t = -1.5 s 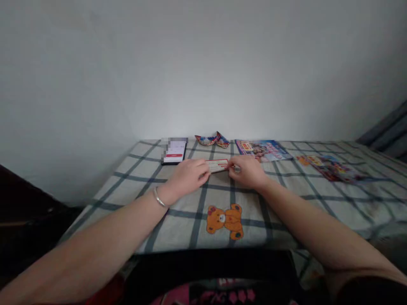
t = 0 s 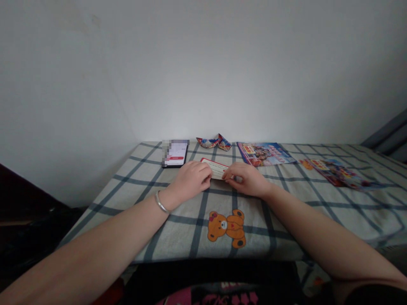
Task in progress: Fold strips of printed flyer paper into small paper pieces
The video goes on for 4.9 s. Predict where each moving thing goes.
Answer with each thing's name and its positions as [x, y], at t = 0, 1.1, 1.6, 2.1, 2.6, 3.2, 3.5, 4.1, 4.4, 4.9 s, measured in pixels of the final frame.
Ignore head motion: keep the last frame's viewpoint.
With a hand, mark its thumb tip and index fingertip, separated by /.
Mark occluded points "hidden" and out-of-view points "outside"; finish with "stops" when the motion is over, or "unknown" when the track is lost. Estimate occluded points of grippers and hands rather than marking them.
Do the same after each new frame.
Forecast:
red and white flyer paper piece: [214, 170] [224, 172] [222, 177] [223, 181] [223, 180] [222, 176] [220, 173] [220, 173] [221, 175] [222, 178]
left hand: [206, 177]/[207, 179] [210, 187]/[217, 180] [209, 181]/[211, 171] [209, 180]/[213, 175] [210, 171]/[214, 174] [210, 171]/[211, 167] [206, 167]/[207, 166] [208, 167]/[208, 166] [208, 169]/[209, 168] [209, 173]/[208, 174]
right hand: [227, 181]/[226, 184] [243, 178]/[233, 176] [241, 189]/[241, 192] [232, 182]/[232, 184] [225, 177]/[228, 175] [229, 171]/[228, 168] [230, 170]/[229, 166] [229, 167]/[229, 166] [230, 169]/[229, 169] [229, 173]/[229, 173]

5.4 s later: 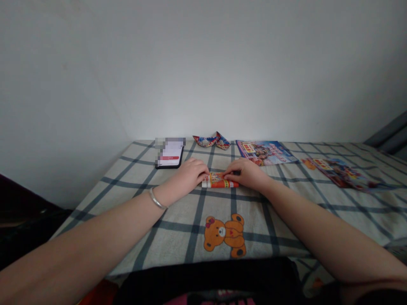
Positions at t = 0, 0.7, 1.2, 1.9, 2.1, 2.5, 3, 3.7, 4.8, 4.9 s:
left hand: [207, 176]/[207, 177] [208, 183]/[207, 181] [200, 186]/[208, 180] [200, 187]/[207, 179] [205, 180]/[205, 182] [211, 184]/[206, 179] [205, 189]/[202, 179] [207, 188]/[211, 174] [207, 191]/[209, 192] [207, 190]/[208, 192]
right hand: [224, 177]/[222, 178] [222, 184]/[226, 179] [223, 181]/[226, 179] [222, 184]/[226, 179] [222, 184]/[226, 179] [222, 184]/[226, 177] [222, 185]/[226, 178] [218, 190]/[213, 191] [241, 181]/[233, 183] [243, 180]/[235, 182]

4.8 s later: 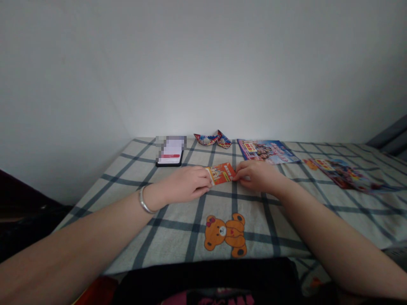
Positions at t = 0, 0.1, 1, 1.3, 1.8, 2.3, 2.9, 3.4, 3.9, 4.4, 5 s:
red and white flyer paper piece: [220, 174] [220, 174] [220, 173] [219, 174] [220, 172] [218, 164] [215, 170] stops
left hand: [208, 190]/[210, 191] [208, 189]/[208, 190] [207, 183]/[208, 175] [208, 185]/[212, 170] [205, 182]/[219, 172] [207, 180]/[221, 169] [210, 185]/[216, 182] [210, 185]/[213, 183] [210, 189]/[214, 190] stops
right hand: [242, 180]/[233, 182] [244, 179]/[236, 181] [238, 179]/[238, 179] [238, 177]/[239, 177] [239, 171]/[234, 167] [241, 166]/[236, 168] [236, 175]/[232, 177] [228, 185]/[222, 187] [232, 184]/[229, 186] [229, 174]/[229, 177] [228, 175]/[228, 176]

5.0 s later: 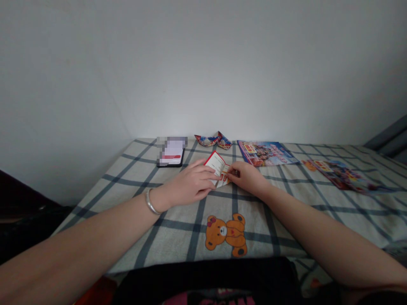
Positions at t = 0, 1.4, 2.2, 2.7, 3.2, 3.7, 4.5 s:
left hand: [212, 188]/[215, 191] [213, 190]/[220, 190] [212, 193]/[220, 190] [212, 192]/[217, 191] [212, 195]/[215, 192] [212, 194]/[215, 193] [212, 186]/[212, 181]
right hand: [228, 175]/[228, 177] [228, 182]/[226, 179] [226, 187]/[222, 190] [240, 183]/[234, 185] [245, 180]/[239, 181] [246, 180]/[241, 181] [229, 180]/[226, 181]

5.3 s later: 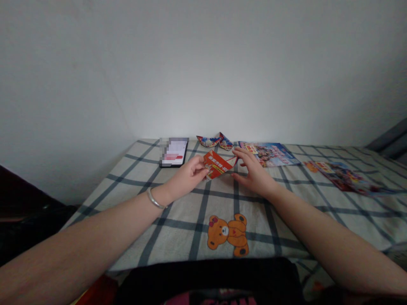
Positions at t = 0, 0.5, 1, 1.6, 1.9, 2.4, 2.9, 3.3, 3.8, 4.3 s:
red and white flyer paper piece: [218, 164] [218, 164] [218, 172] [220, 173] [221, 174] [223, 177] [219, 174] [223, 173] stops
left hand: [208, 171]/[211, 164] [207, 165]/[206, 164] [204, 165]/[206, 162] [202, 165]/[206, 158] [204, 172]/[210, 159] [212, 190]/[220, 185] [211, 187]/[218, 177] [212, 190]/[222, 188] [211, 193]/[222, 194] [211, 192]/[221, 194]
right hand: [233, 174]/[230, 153] [240, 164]/[235, 165] [241, 165]/[233, 165] [239, 167]/[239, 157] [238, 168]/[239, 158] [239, 172]/[234, 169] [236, 181]/[229, 180] [243, 181]/[238, 184] [235, 175]/[233, 178] [233, 174]/[234, 178]

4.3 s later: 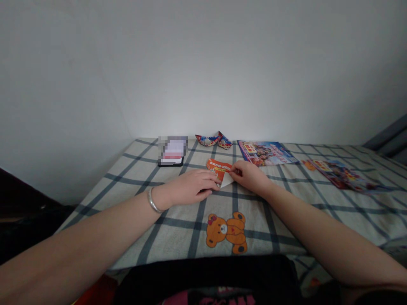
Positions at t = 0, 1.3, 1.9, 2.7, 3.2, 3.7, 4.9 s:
left hand: [210, 190]/[219, 192] [215, 200]/[222, 191] [217, 200]/[222, 189] [217, 201]/[221, 189] [217, 200]/[222, 189] [217, 200]/[221, 190] [212, 188]/[219, 183]
right hand: [231, 173]/[232, 176] [230, 175]/[229, 174] [231, 177]/[224, 177] [227, 184]/[223, 188] [239, 179]/[232, 181] [251, 167]/[245, 171] [234, 174]/[226, 165]

